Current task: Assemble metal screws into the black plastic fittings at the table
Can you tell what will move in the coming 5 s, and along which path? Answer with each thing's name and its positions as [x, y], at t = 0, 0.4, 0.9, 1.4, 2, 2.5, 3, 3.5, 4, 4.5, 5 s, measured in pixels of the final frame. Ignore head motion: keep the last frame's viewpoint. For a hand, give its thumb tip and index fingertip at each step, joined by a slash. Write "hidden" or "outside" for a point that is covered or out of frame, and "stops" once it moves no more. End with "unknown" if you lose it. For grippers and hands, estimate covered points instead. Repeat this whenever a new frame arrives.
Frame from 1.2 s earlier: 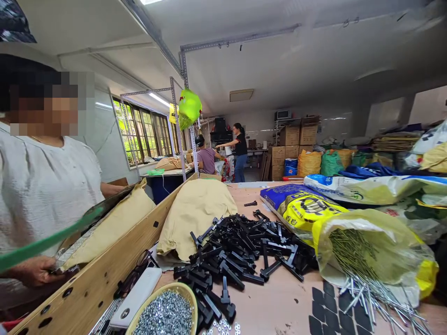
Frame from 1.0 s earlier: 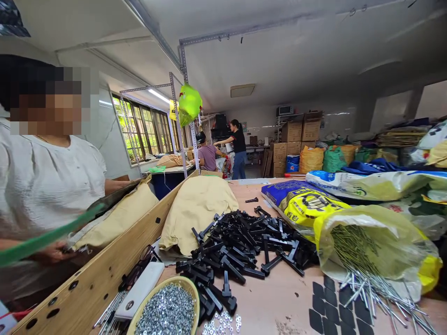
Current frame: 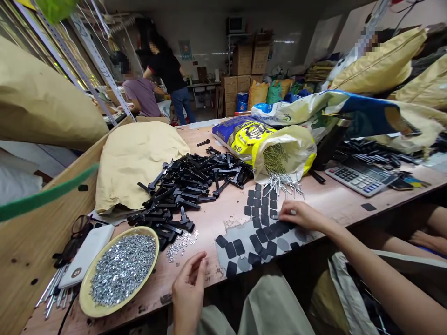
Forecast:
bunch of black plastic fittings: hidden hidden hidden hidden hidden hidden hidden hidden [214, 209] [236, 195] [239, 207]
left hand: [205, 261]/[204, 255] [201, 256]/[200, 251] [183, 240]/[183, 236] [183, 247]/[183, 245] [186, 238]/[189, 232] [192, 226]/[193, 215] [189, 225]/[192, 208] [191, 223]/[191, 200] [193, 217]/[205, 206] [193, 216]/[193, 212] [215, 222]/[213, 207]
right hand: [279, 213]/[281, 216] [280, 224]/[281, 226] [317, 230]/[314, 234] unknown

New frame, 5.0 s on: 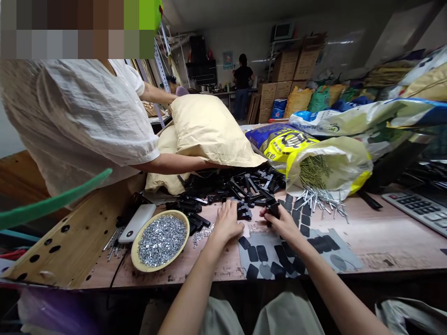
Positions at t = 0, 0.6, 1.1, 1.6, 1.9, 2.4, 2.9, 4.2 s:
bunch of black plastic fittings: [265, 212] [264, 219] [261, 235] [260, 223] [255, 226] [260, 228] [259, 217] [258, 214]
left hand: [239, 221]/[239, 207] [253, 220]/[255, 213] [250, 221]/[259, 221] [251, 241]/[247, 207] [260, 247]/[254, 212] [269, 245]/[268, 212] [270, 226]/[269, 211] [261, 220]/[262, 207]
right hand: [266, 213]/[265, 211] [256, 219]/[255, 213] [260, 219]/[257, 220] [251, 222]/[260, 205] [248, 232]/[259, 206] [254, 234]/[260, 214] [291, 208]/[285, 204] [278, 214]/[280, 216]

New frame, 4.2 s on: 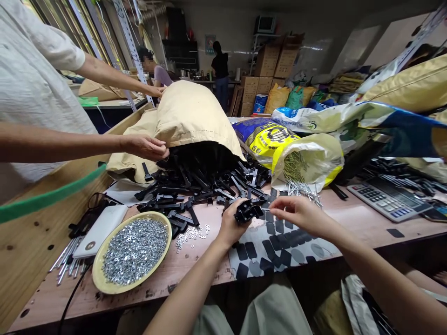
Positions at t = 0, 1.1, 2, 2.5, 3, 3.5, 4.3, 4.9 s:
metal screw: hidden hidden hidden hidden hidden hidden [286, 178] [258, 189]
right hand: [270, 211]/[270, 213] [265, 190]/[260, 186] [267, 184]/[259, 179] unknown

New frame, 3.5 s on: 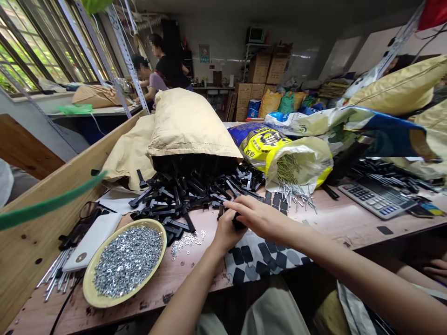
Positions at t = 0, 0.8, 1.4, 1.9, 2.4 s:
bunch of black plastic fittings: [237, 221] [242, 211] [240, 211] [240, 212] [236, 217]
metal screw: hidden [279, 181] [251, 193] [245, 199] hidden
right hand: [242, 214]/[226, 204] [279, 187]/[278, 185] [251, 200]/[251, 199] [250, 207]/[244, 203] [246, 220]/[243, 221]

